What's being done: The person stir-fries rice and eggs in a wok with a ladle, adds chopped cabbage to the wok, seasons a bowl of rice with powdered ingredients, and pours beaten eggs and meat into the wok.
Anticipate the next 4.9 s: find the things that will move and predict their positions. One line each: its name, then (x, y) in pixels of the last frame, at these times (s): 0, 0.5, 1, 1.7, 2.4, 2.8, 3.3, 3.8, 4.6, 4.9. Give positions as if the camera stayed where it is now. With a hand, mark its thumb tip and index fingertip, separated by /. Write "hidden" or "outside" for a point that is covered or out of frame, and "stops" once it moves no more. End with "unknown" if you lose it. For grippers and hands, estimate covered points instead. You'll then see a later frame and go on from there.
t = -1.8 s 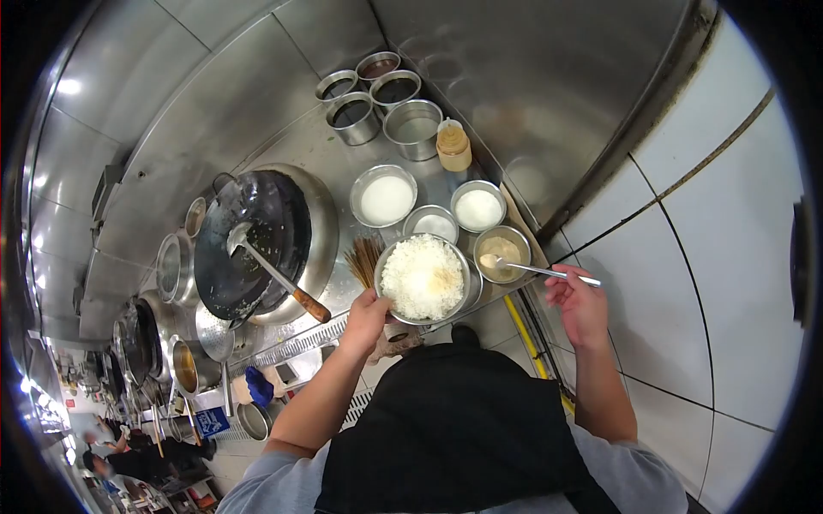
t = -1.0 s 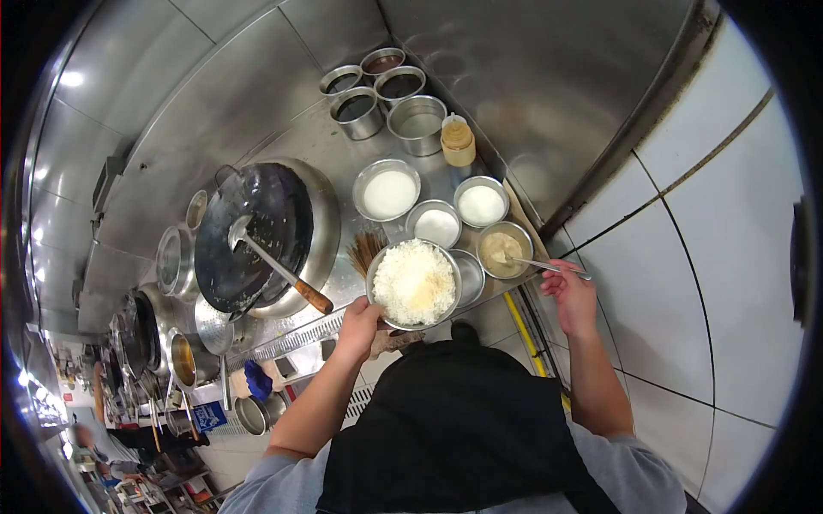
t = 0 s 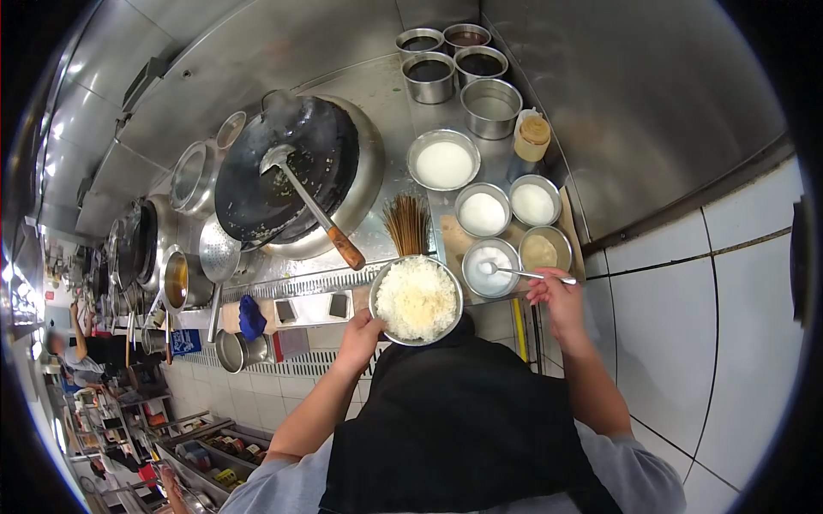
metal bowl of white rice: (415, 301) (424, 288) (428, 287) (416, 287) (406, 297) (363, 341) (308, 465) outside stops
small metal spoon: (525, 274) (510, 274) (532, 262) (537, 271) (497, 271) (495, 285) hidden hidden hidden hidden
long ladle with wooden handle: (310, 206) (310, 206) (310, 206) (310, 206) (310, 206) (310, 206) (310, 206) (310, 206) (297, 159) (308, 157)
left hand: (383, 320)/(389, 313) (391, 310)/(398, 301) (393, 304)/(400, 299) (383, 307)/(390, 299) (376, 320)/(382, 312) (347, 370)/(350, 362) (324, 485)/(322, 476) outside outside/(317, 513) (311, 467)/(318, 464)
right hand: (547, 273)/(536, 272) (523, 277)/(514, 272) (557, 269)/(543, 265) (570, 272)/(556, 270) (526, 268)/(521, 261) (498, 229)/(494, 203) (377, 380)/(371, 374) (303, 359)/(300, 347) (321, 189)/(322, 186) (339, 188)/(339, 183)

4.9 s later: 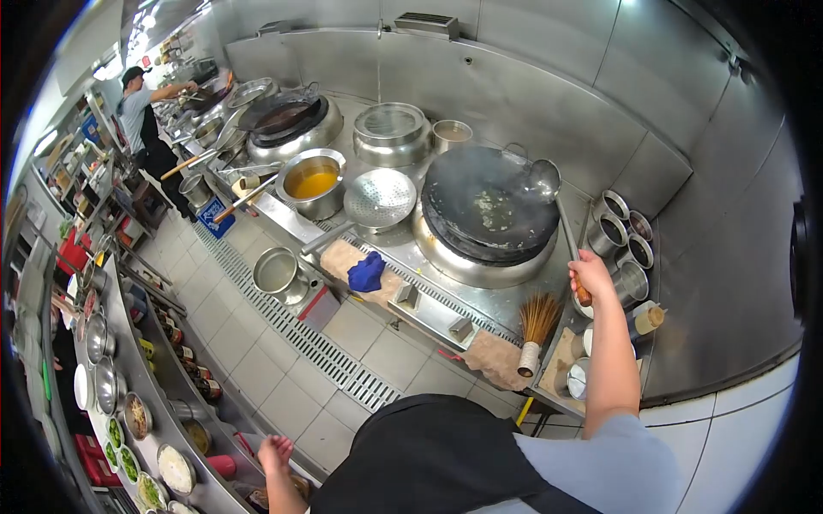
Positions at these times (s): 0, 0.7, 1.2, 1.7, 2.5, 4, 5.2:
long ladle with wooden handle: (566, 229) (502, 230) (496, 233) (478, 213) (279, 184) (98, 221) (100, 243)
small metal bowl of diced meat: outside outside outside outside outside (119, 296) (109, 261)
left hand: (266, 434)/(275, 437) (433, 359)/(436, 365) (439, 345)/(446, 344) (351, 386)/(354, 386) outside (116, 310)/(116, 312) (104, 272)/(106, 273)
right hand: (570, 264)/(569, 260) (519, 264)/(517, 257) (515, 265)/(516, 261) (518, 233)/(499, 234) (291, 170)/(286, 174) (99, 218)/(101, 220) (102, 235)/(103, 237)

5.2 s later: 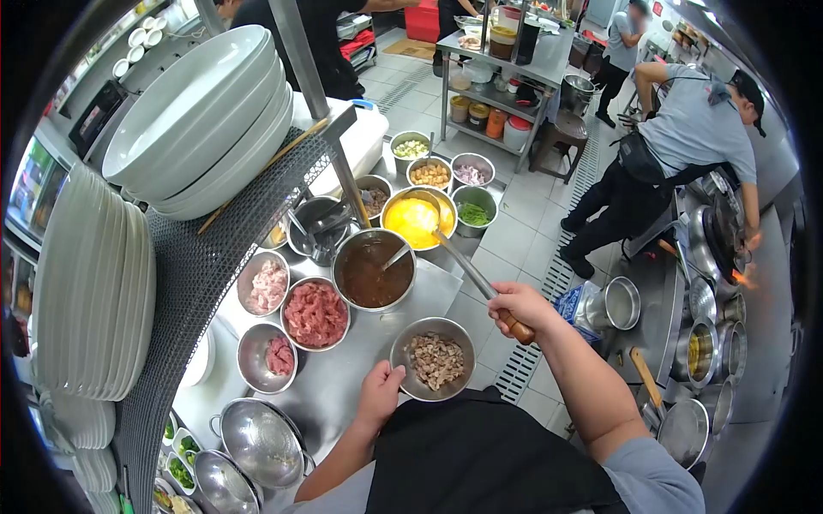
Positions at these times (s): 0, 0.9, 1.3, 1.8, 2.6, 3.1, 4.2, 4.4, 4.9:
long ladle with wooden handle: (467, 267) (477, 268) (481, 268) (485, 256) (489, 245) (513, 285) outside outside hidden
small metal bowl of diced meat: (432, 359) (446, 343) (455, 339) (456, 269) (441, 227) (447, 223) (538, 482) outside outside
left hand: (401, 366)/(398, 379) (418, 355)/(419, 364) (426, 351)/(429, 355) (443, 288)/(450, 287) (441, 242)/(445, 249) (446, 236)/(450, 244) (523, 484)/(520, 485) outside outside
right hand: (491, 304)/(485, 295) (509, 302)/(495, 298) (515, 301)/(500, 296) (528, 291)/(505, 285) (541, 282)/(517, 276) (563, 339)/(536, 325) outside outside unknown

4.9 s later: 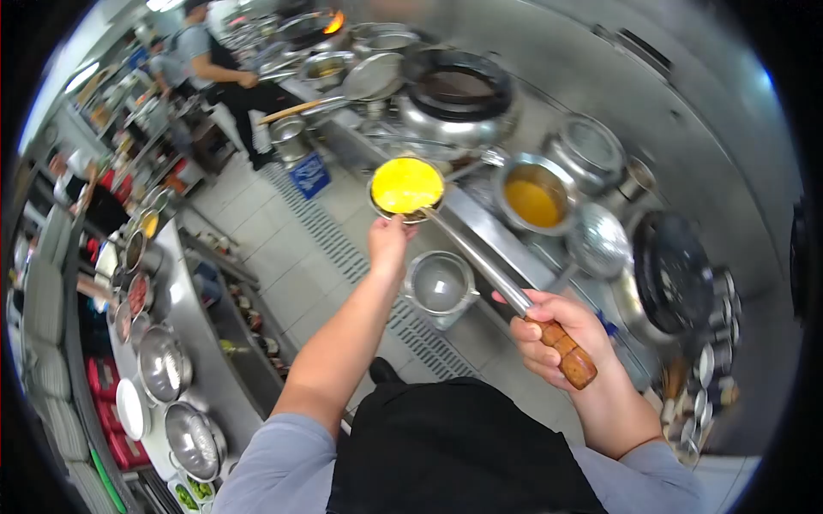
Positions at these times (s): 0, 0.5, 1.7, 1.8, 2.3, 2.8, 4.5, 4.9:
long ladle with wooden handle: (480, 261) (721, 330) (699, 318) (702, 324) (700, 334) (699, 321) (707, 342) (707, 342)
small metal bowl of diced meat: (405, 199) (636, 238) (593, 250) stops
left hand: (398, 213)/(401, 219) (628, 248)/(626, 252) (577, 262)/(577, 268) (583, 269)/(584, 277) (550, 352)/(548, 361) (458, 448)/(454, 440) unknown
right hand: (539, 307)/(513, 297) (722, 360)/(715, 353) (695, 368)/(699, 348) (698, 380)/(701, 360) (695, 379)/(699, 361) (696, 369)/(700, 350) unknown

